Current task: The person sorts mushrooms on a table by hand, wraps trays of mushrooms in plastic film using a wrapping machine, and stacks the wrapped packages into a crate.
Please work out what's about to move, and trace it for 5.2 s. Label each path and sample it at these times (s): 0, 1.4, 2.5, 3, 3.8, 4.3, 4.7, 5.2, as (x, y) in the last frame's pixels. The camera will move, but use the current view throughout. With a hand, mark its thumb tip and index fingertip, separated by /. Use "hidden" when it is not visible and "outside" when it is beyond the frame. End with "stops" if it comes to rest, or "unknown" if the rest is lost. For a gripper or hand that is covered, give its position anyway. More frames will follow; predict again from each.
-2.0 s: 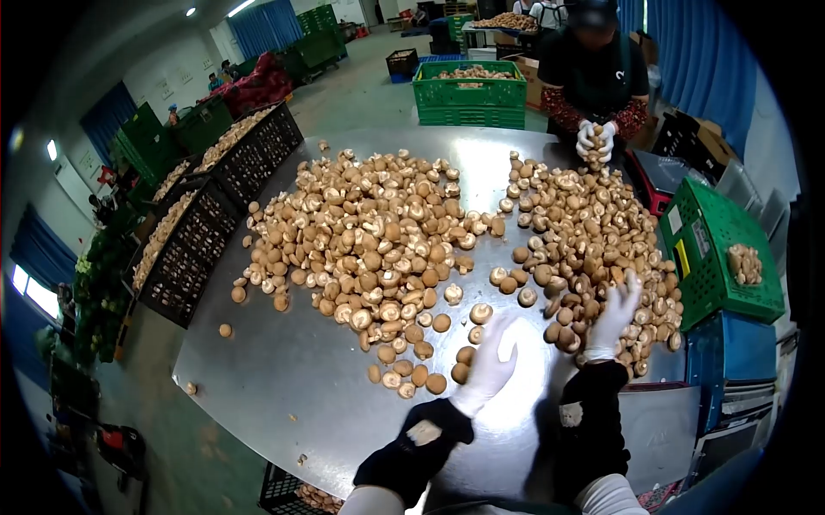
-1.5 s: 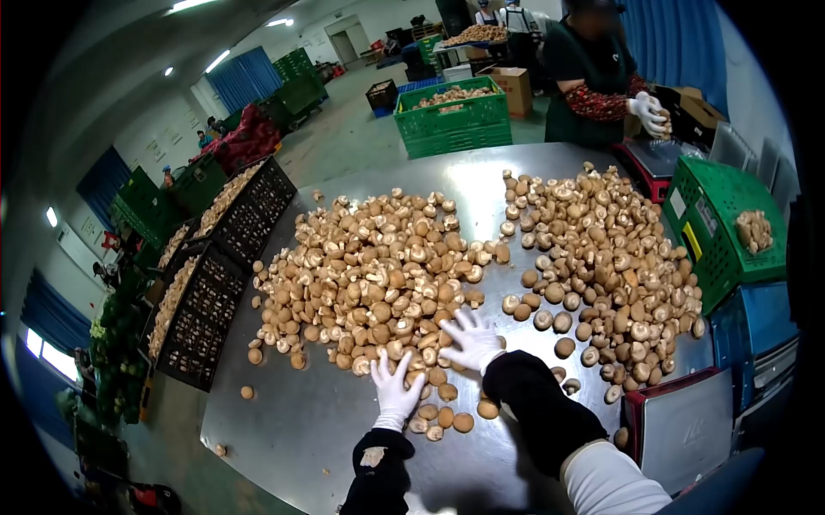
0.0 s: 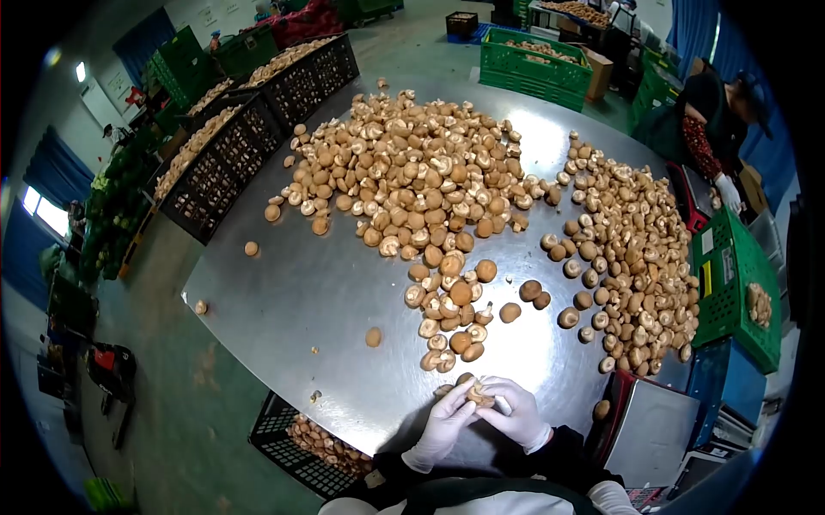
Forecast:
bunch of brown mushrooms: (449, 315) (450, 314) (461, 362) (514, 369) (612, 279) hidden hidden hidden
brown mushroom with pale stem: (480, 395) (447, 397) hidden hidden hidden hidden hidden hidden
brown mushroom: hidden hidden hidden hidden hidden (478, 335) (483, 334) (411, 334)
brown mushroom: hidden hidden (375, 339) (398, 322) stops
left hand: (472, 403)/(473, 380) (411, 311)/(394, 284) (395, 392)/(376, 338) (495, 406)/(501, 355) (564, 280)/(569, 257) (483, 351)/(481, 323) (490, 342)/(485, 320) (424, 343)/(412, 323)
right hand: (481, 409)/(484, 392) (475, 278)/(486, 276) (499, 422)/(527, 380) (521, 408)/(560, 373) (633, 280)/(667, 273) (500, 330)/(513, 293) (554, 329)/(559, 319) (624, 290)/(639, 268)

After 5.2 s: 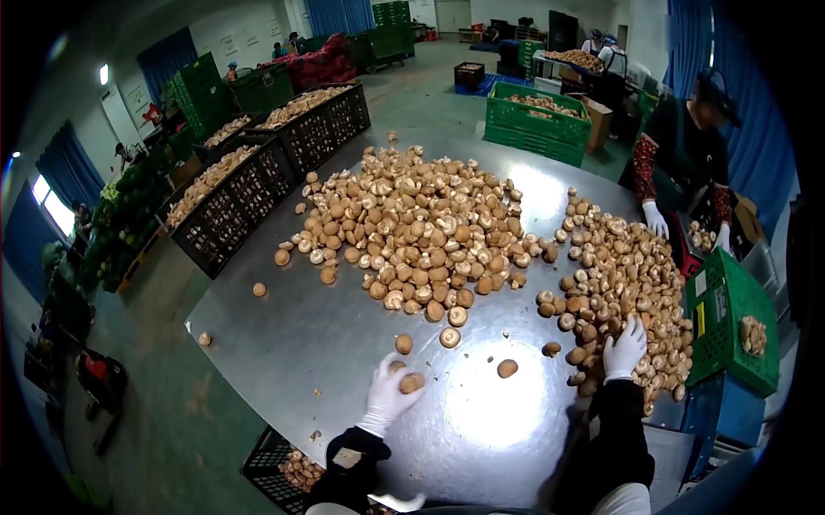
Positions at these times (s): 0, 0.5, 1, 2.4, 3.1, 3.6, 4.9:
brown mushroom: (411, 382) (402, 381) (395, 386) hidden hidden hidden hidden
brown mushroom: (507, 368) (443, 423) hidden hidden hidden hidden hidden
brown mushroom with pale stem: hidden hidden hidden hidden hidden (518, 434) (544, 451)
left hand: (424, 391)/(413, 373) (415, 392)/(411, 375) (408, 397)/(409, 382) (637, 290)/(619, 295) (603, 375)/(621, 364) (517, 424)/(522, 427) (549, 462)/(553, 441)
right hand: (616, 339)/(630, 317) (435, 432)/(429, 415) (441, 336)/(443, 317) (655, 331)/(661, 322) (566, 424)/(568, 412) (587, 433)/(588, 417) (565, 453)/(559, 450)

